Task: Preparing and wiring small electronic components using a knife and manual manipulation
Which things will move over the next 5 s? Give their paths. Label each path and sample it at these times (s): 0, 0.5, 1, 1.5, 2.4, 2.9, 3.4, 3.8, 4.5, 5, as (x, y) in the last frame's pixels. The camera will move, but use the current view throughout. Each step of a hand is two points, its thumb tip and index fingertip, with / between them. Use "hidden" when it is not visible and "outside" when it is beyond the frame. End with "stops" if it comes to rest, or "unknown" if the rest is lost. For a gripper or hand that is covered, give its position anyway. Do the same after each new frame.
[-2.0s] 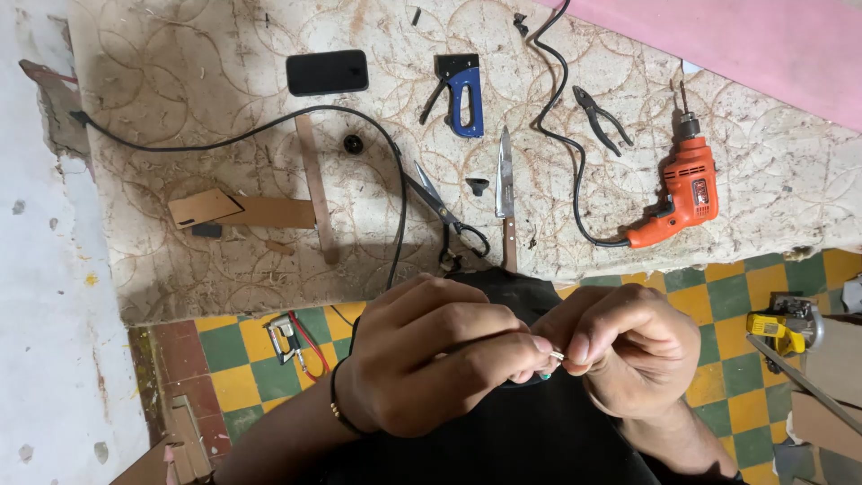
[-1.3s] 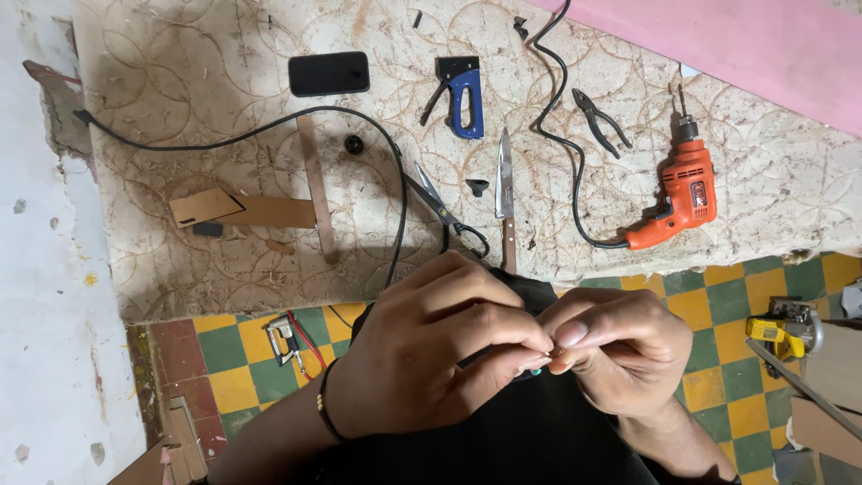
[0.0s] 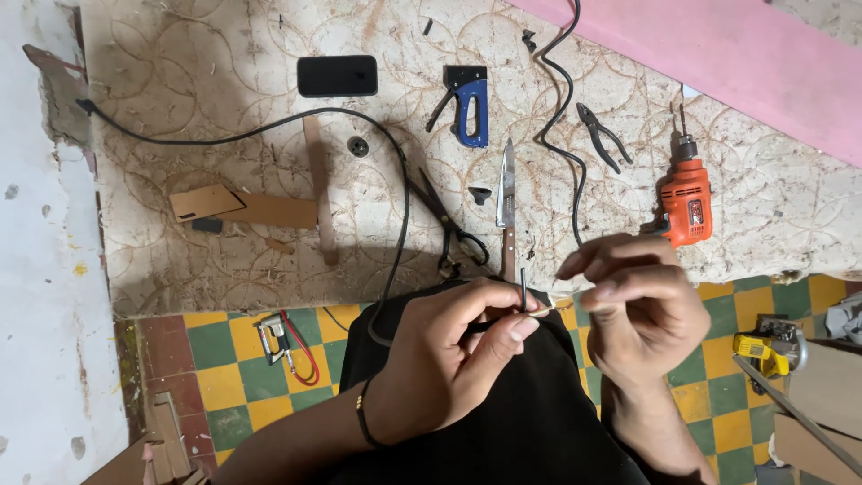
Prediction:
left hand: (526, 331)/(531, 315) (531, 348)/(531, 348) (536, 339)/(532, 318) (539, 322)/(530, 276) (552, 357)/(538, 357) (543, 350)/(537, 364) (542, 383)/(533, 368) (534, 374)/(531, 352) (526, 356)/(545, 348) (528, 338)/(548, 315)
right hand: (586, 286)/(605, 291) (561, 343)/(576, 338) (553, 391)/(579, 305) (566, 340)/(578, 332) (542, 371)/(561, 358) (540, 390)/(563, 384) (548, 414)/(560, 393) (545, 409)/(554, 385) (549, 377)/(567, 362) (542, 362)/(573, 354)

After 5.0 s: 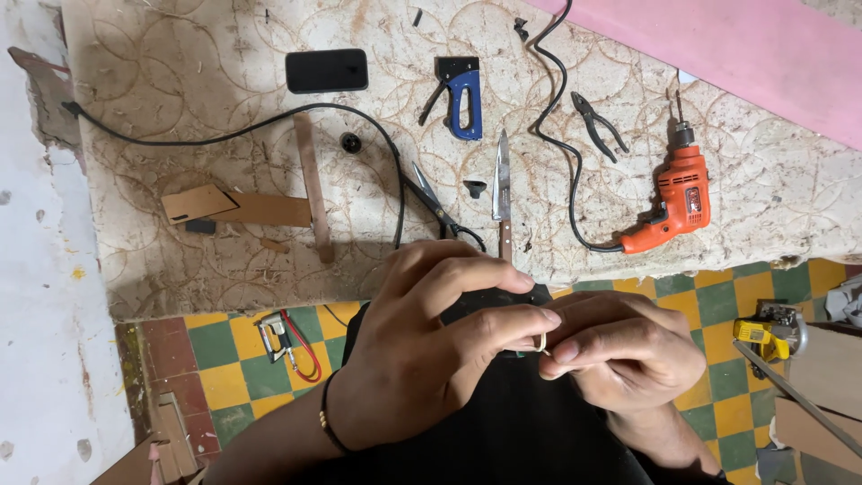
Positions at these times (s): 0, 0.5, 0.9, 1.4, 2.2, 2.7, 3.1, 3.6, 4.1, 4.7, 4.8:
left hand: (526, 336)/(547, 313) (529, 329)/(544, 326) (536, 331)/(533, 303) (534, 333)/(535, 306) (534, 338)/(529, 321) (531, 338)/(531, 309) (517, 347)/(517, 330) (529, 351)/(529, 331) (532, 368)/(540, 348) (527, 351)/(563, 337) (531, 353)/(562, 322)
right hand: (540, 358)/(572, 350) (556, 336)/(581, 341) (556, 336)/(573, 340) (544, 331)/(565, 335) (544, 335)/(563, 336) (551, 339)/(565, 340) (540, 335)/(561, 343) (557, 337)/(578, 343) (545, 344)/(581, 346) (570, 337)/(592, 323) (561, 335)/(583, 311)

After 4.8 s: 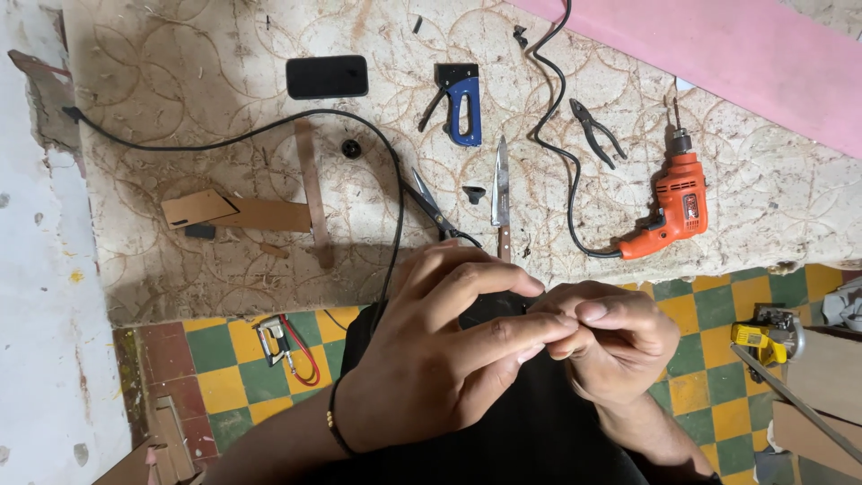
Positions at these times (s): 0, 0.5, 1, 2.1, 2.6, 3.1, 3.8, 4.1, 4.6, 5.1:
black electrical cable with stripped end: (374, 129) (375, 132) (371, 139) (356, 155) (350, 196) (341, 187) (409, 215) (384, 195) (390, 168) (362, 147)
black scissors: (439, 218) (439, 218) (439, 218) (439, 218) (439, 218) (439, 218) (439, 218) (439, 218) (412, 216) (426, 232)
left hand: (531, 353)/(562, 322) (524, 347)/(523, 336) (519, 344)/(515, 324) (508, 338)/(508, 327) (380, 338)/(399, 332) (428, 363)/(403, 370) (480, 391)/(469, 399) (487, 389)/(501, 375) (474, 288)/(473, 281) (437, 274)/(429, 270)
right hand: (562, 337)/(584, 313) (568, 316)/(567, 322) (538, 327)/(548, 320) (536, 322)/(541, 336) (468, 278)/(473, 230) (451, 263)/(442, 235) (512, 392)/(513, 394) (535, 316)/(533, 332) (434, 285)/(443, 260) (437, 260)/(445, 242)

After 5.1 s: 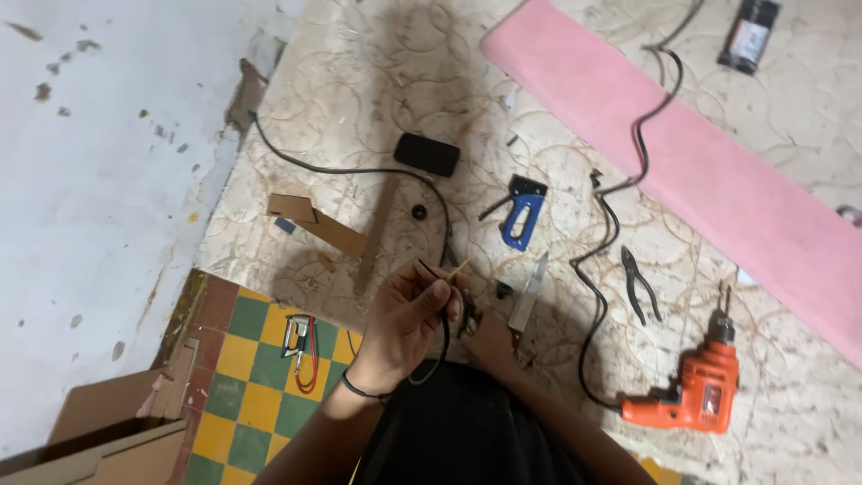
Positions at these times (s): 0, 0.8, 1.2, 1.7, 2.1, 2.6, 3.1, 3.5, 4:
black electrical cable with stripped end: (428, 185) (411, 196) (387, 166) (389, 173) (431, 186) (438, 199) (463, 203) (493, 206) (478, 207)
black scissors: (462, 296) (605, 376) (602, 329) (598, 285) (580, 291) (613, 332) stops
kitchen knife with wooden handle: (525, 307) (525, 307) (525, 307) (525, 307) (525, 307) (521, 307) (465, 308) (479, 302) (473, 303)
left hand: (440, 289)/(437, 285) (565, 396)/(563, 390) (544, 371)/(544, 368) (548, 350)/(549, 349) (502, 300)/(518, 283) (463, 305)/(484, 316) (461, 321)/(473, 314) (450, 334)/(437, 341) (454, 348)/(493, 331)
right hand: (465, 334)/(479, 322) (546, 446)/(593, 391) unknown

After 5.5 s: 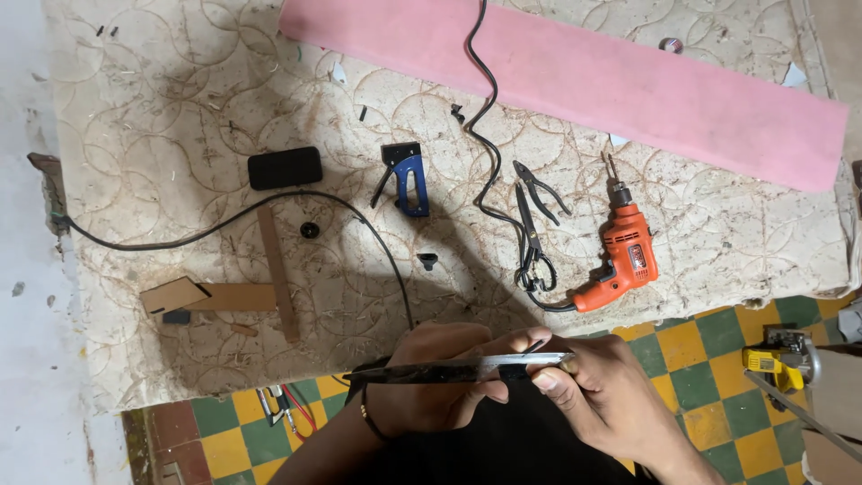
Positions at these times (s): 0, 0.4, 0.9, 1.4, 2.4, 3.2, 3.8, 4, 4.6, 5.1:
left hand: (507, 388)/(519, 357) (512, 395)/(538, 348) (510, 388)/(548, 329) (506, 396)/(544, 338) (507, 397)/(545, 347) (520, 395)/(547, 334) (518, 381)/(543, 341) (513, 375)/(545, 339) (506, 381)/(546, 349) (504, 380)/(549, 351)
right hand: (539, 375)/(543, 386) (543, 379)/(557, 393) (548, 374)/(569, 393) (545, 375)/(557, 389) (543, 376)/(564, 388) (546, 373)/(577, 388) (543, 369)/(566, 382) (544, 371)/(566, 383) (539, 375)/(545, 376) (537, 374)/(552, 375)

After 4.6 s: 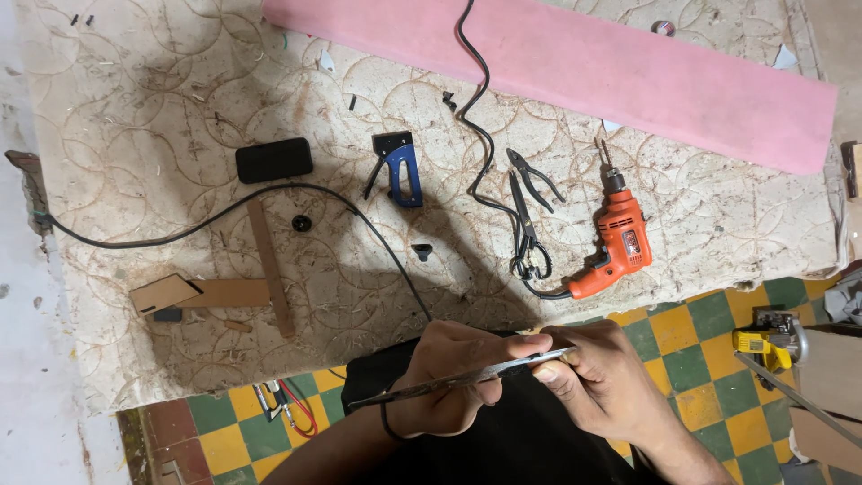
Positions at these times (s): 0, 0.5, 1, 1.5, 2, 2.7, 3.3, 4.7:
kitchen knife with wooden handle: (482, 373) (478, 378) (477, 378) (487, 389) (484, 396) (484, 378) (485, 385) (491, 380)
left hand: (501, 379)/(542, 346) (499, 379)/(545, 349) (504, 375)/(538, 353) (511, 391)/(550, 355) (505, 419)/(530, 372) (504, 378)/(535, 353) (512, 400)/(535, 361) (515, 390)/(536, 358)
right hand: (534, 371)/(541, 371) (533, 371)/(548, 371) (530, 366)/(552, 372) (539, 370)/(559, 374) (530, 374)/(542, 376) (535, 370)/(539, 368) (532, 374)/(551, 381) (538, 371)/(550, 377)

